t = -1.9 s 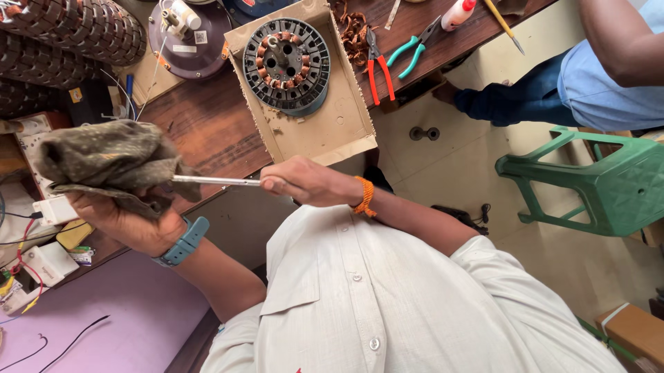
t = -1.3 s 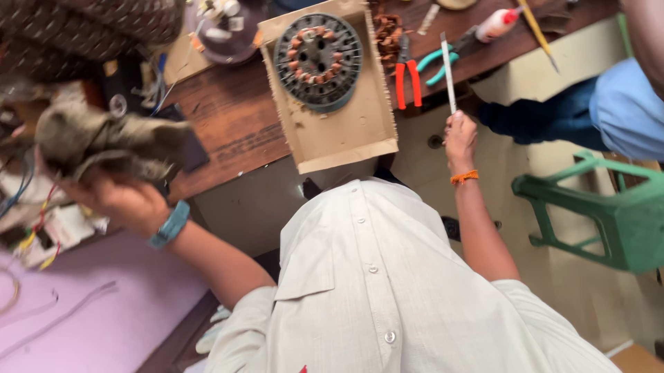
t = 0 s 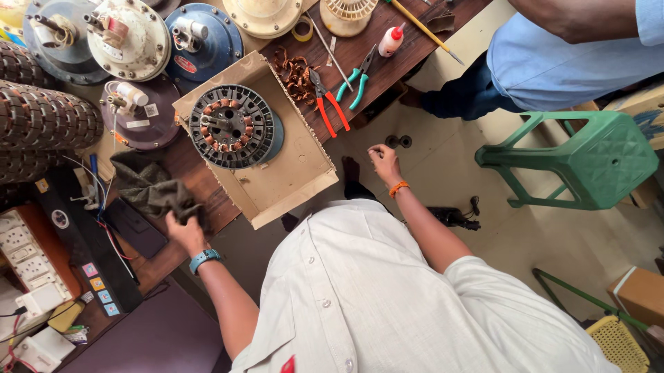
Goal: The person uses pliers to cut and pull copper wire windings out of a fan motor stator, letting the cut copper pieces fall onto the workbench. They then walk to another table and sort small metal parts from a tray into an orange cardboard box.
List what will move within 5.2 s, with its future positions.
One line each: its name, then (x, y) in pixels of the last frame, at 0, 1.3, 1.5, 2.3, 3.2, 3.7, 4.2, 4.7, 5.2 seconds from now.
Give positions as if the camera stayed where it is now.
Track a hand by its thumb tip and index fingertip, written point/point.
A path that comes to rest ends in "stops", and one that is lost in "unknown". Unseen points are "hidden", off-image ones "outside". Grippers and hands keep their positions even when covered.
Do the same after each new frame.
red-handled cutting pliers: (324, 97) (340, 95) (370, 91) (296, 129) (295, 123) (337, 121) (323, 137) (307, 135) (301, 135)
round black stator with copper windings: (231, 125) (231, 125) (231, 125) (231, 125) (231, 125) (231, 125) (231, 125) (231, 125) (251, 128)
left hand: (189, 202)/(167, 194) (236, 203)/(238, 193) (275, 197)/(278, 185) (297, 155)/(313, 167) outside unknown
right hand: (366, 145)/(364, 146) (338, 90)/(340, 79) (373, 100)/(373, 93) (315, 134)/(306, 118) (314, 129)/(304, 117) (354, 126)/(347, 113) (324, 124)/(311, 114) (324, 129)/(314, 127) (315, 126)/(306, 121)

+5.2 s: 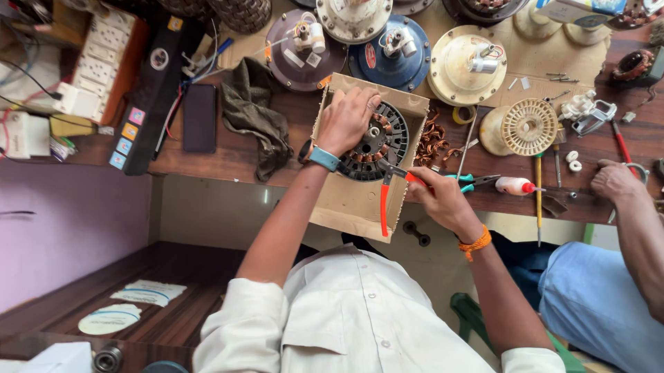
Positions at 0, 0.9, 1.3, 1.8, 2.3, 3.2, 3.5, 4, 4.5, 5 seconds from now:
red-handled cutting pliers: (396, 180) (387, 176) (386, 177) (383, 178) (388, 180) (416, 183) (430, 182) (411, 178) (388, 174) (371, 167)
round black stator with copper windings: (370, 140) (366, 139) (363, 138) (363, 138) (363, 138) (364, 138) (355, 136) (355, 136) (355, 136) (353, 130)
left hand: (379, 98)/(374, 98) (350, 101)/(345, 99) (386, 228)/(379, 236) (354, 213)/(352, 217) (395, 232)/(382, 242) (351, 126)/(334, 106) (345, 122)/(338, 94) (392, 190)/(407, 205) (365, 183)/(360, 175) (372, 118)/(358, 94)
right hand: (413, 184)/(409, 173) (408, 179)/(394, 170) (401, 192)/(397, 170) (399, 197)/(382, 187) (397, 192)/(377, 202) (419, 189)/(398, 203) (425, 190)/(424, 182) (420, 176)/(418, 169) (410, 187)/(402, 172) (395, 176)/(385, 163)

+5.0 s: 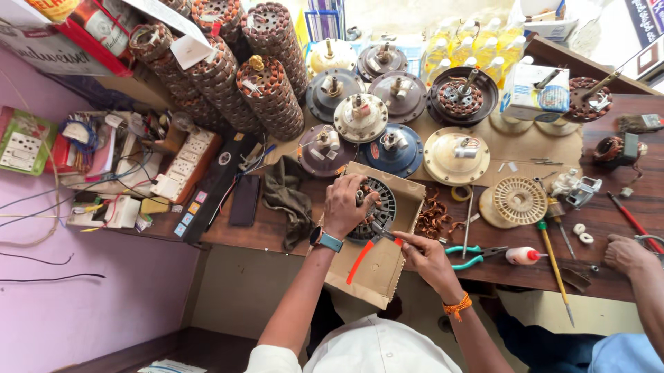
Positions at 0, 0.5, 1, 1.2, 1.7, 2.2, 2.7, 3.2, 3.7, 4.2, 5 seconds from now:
red-handled cutting pliers: (382, 238) (376, 239) (369, 242) (372, 240) (379, 244) (386, 245) (386, 248) (396, 247) (422, 252) (405, 229) (381, 234)
left hand: (378, 195)/(365, 177) (375, 205)/(366, 180) (370, 206)/(367, 183) (365, 203)/(360, 181) (369, 282)/(366, 292) (388, 300)/(383, 290) (357, 268)/(359, 265) (351, 221)/(334, 203) (340, 211)/(321, 189) (400, 247)/(407, 267) (354, 168)/(353, 171)
right hand: (403, 246)/(394, 234) (400, 246)/(392, 236) (387, 246)/(379, 239) (394, 240)/(378, 235) (399, 249)/(387, 239) (397, 254)/(376, 269) (387, 266)/(388, 274) (397, 263)/(394, 260) (430, 258)/(425, 259) (417, 236)/(413, 224) (402, 236)/(394, 231)

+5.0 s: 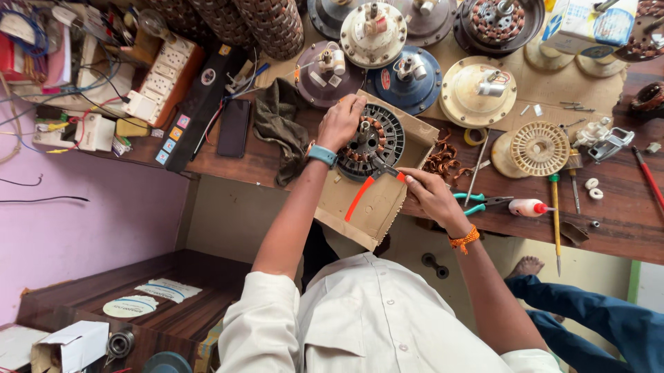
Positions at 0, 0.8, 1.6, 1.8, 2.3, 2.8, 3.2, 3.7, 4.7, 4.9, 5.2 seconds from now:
red-handled cutting pliers: (383, 174) (385, 176) (377, 174) (383, 180) (381, 184) (397, 184) (418, 169) (398, 176) (385, 180) (380, 189) (380, 191)
round black stator with copper windings: (367, 140) (371, 141) (365, 142) (365, 142) (365, 142) (365, 142) (365, 142) (365, 142) (367, 145) (369, 156) (366, 150)
left hand: (360, 97)/(358, 101) (367, 102)/(363, 106) (350, 206)/(345, 203) (383, 233)/(379, 234) (372, 222)/(371, 227) (348, 191)/(348, 181) (407, 200)/(422, 208) (364, 192)/(366, 198) (371, 111)/(363, 113) (382, 121)/(373, 122) (341, 128)/(338, 132)
right hand: (405, 178)/(397, 172) (406, 182)/(403, 180) (406, 180)/(392, 172) (396, 187)/(392, 175) (386, 199)/(374, 208) (399, 199)/(401, 193) (426, 180)/(426, 164) (421, 189)/(415, 169) (402, 185)/(397, 174) (399, 193)/(393, 186) (407, 194)/(393, 186)

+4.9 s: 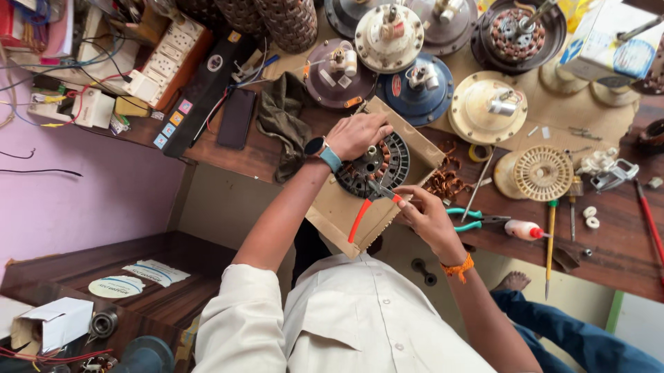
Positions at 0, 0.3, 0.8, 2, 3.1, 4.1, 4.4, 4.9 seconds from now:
red-handled cutting pliers: (380, 196) (379, 199) (388, 192) (424, 200) (381, 195) (376, 192) (374, 187) (374, 187)
left hand: (389, 128)/(379, 128) (346, 133)/(343, 135) (388, 240)/(380, 252) (420, 226)/(428, 233) (373, 124)/(377, 122) (380, 132)/(384, 126) (377, 120)/(382, 117) (350, 222)/(346, 224)
right hand: (398, 203)/(392, 194) (406, 205)/(392, 194) (396, 208)/(394, 192) (429, 210)/(428, 196) (402, 201)/(398, 191) (391, 201)/(389, 183) (395, 193)/(385, 184) (399, 197)/(389, 184)

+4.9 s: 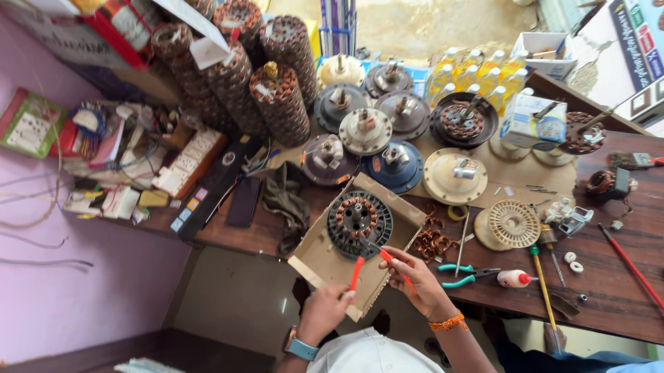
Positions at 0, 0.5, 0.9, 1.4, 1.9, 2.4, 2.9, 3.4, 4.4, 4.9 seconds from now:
red-handled cutting pliers: (370, 253) (380, 260) (384, 266) (388, 264) (403, 247) (390, 254) (382, 256) (376, 263) (385, 256) (396, 250)
left hand: (351, 289)/(348, 293) (387, 311)/(382, 316) (366, 287)/(369, 286) (378, 282)/(385, 291) (395, 266)/(415, 285) (351, 259)/(356, 280) (358, 199)/(359, 195) (369, 208)/(369, 199) (367, 308)/(372, 311) (407, 310)/(402, 313)
right hand: (393, 259)/(383, 249) (397, 261)/(374, 282) (384, 279)/(378, 292) (386, 272)/(389, 268) (414, 254)/(406, 241) (408, 264)/(403, 251) (402, 261)/(397, 255) (395, 271)/(392, 256) (402, 271)/(396, 251) (402, 260)/(389, 278)

